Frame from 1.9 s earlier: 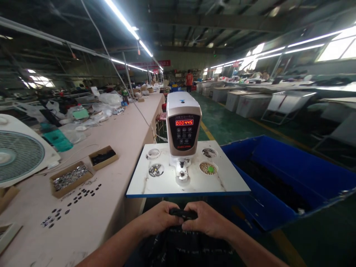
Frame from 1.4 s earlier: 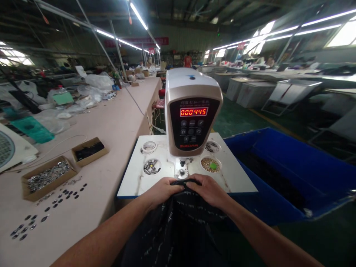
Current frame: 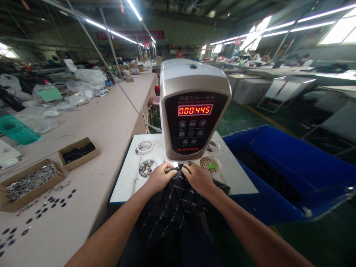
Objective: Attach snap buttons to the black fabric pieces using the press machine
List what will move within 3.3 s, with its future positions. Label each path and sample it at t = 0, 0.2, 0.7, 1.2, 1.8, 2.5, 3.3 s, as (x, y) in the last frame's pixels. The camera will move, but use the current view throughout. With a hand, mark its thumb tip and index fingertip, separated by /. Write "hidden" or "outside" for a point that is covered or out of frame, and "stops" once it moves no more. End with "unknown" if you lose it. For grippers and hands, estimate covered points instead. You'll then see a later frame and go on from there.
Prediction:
black printed fabric piece: (177, 202) (177, 202) (178, 199) (178, 200) (179, 204) (179, 213) (179, 216)
left hand: (177, 171)/(175, 170) (176, 171)/(176, 171) (175, 171)/(175, 170) (174, 171)/(174, 170) (172, 173)/(174, 174) (179, 178)/(178, 180) (180, 186)/(180, 179)

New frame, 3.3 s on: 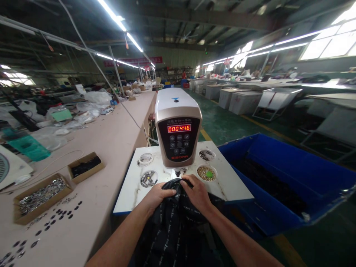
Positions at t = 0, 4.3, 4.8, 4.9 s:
right hand: (183, 180)/(181, 179) (173, 178)/(177, 180) (176, 177)/(177, 176) (176, 177)/(178, 176)

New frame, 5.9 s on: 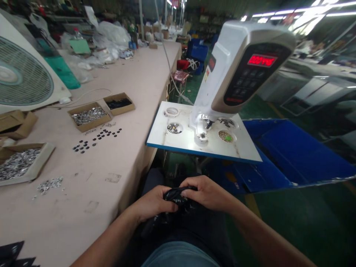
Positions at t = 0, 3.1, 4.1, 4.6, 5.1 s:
black printed fabric piece: (172, 208) hidden hidden hidden (197, 221)
small metal snap part: hidden (72, 182) hidden hidden (193, 199)
right hand: (183, 193)/(178, 194) (79, 178)/(75, 183) (85, 148)/(85, 151) (112, 163)/(115, 159) (196, 206)/(193, 193)

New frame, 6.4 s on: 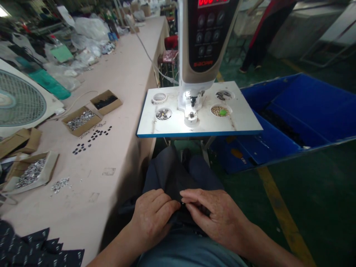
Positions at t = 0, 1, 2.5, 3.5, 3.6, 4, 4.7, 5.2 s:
black printed fabric piece: (181, 191) (186, 214) hidden (180, 174) (183, 174) (194, 167) (193, 133) (194, 130)
left hand: (173, 210)/(180, 206) (188, 221)/(182, 215) unknown
right hand: (191, 204)/(179, 196) (190, 211)/(179, 192) (200, 66)/(189, 95) (186, 189)/(178, 172) (189, 187)/(187, 177) (199, 153)/(199, 155) (198, 111)/(199, 117) (197, 108)/(196, 111)

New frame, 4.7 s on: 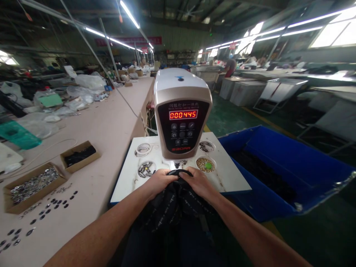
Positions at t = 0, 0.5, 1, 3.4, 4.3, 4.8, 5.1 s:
left hand: (179, 178)/(180, 180) (177, 172)/(177, 174) (176, 172)/(173, 173) unknown
right hand: (180, 172)/(182, 177) (179, 167)/(178, 169) (180, 166)/(180, 167) unknown

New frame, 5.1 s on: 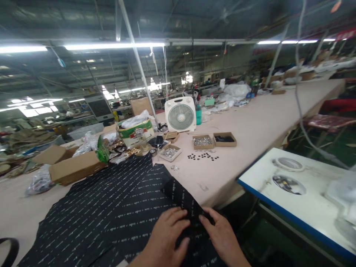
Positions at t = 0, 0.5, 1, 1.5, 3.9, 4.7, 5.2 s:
black printed fabric piece: (131, 219) (185, 233) (188, 238) (203, 245) hidden outside outside
small metal snap part: hidden hidden hidden hidden (202, 150) (233, 240) (241, 251)
left hand: (184, 238)/(190, 220) (184, 189)/(192, 191) (212, 213)/(214, 204) (211, 218)/(218, 223) unknown
right hand: (198, 214)/(195, 209) (249, 226)/(246, 212) (219, 208)/(216, 210) (221, 217)/(222, 219) (204, 150)/(203, 152) (237, 245)/(235, 236) (247, 259)/(241, 240)

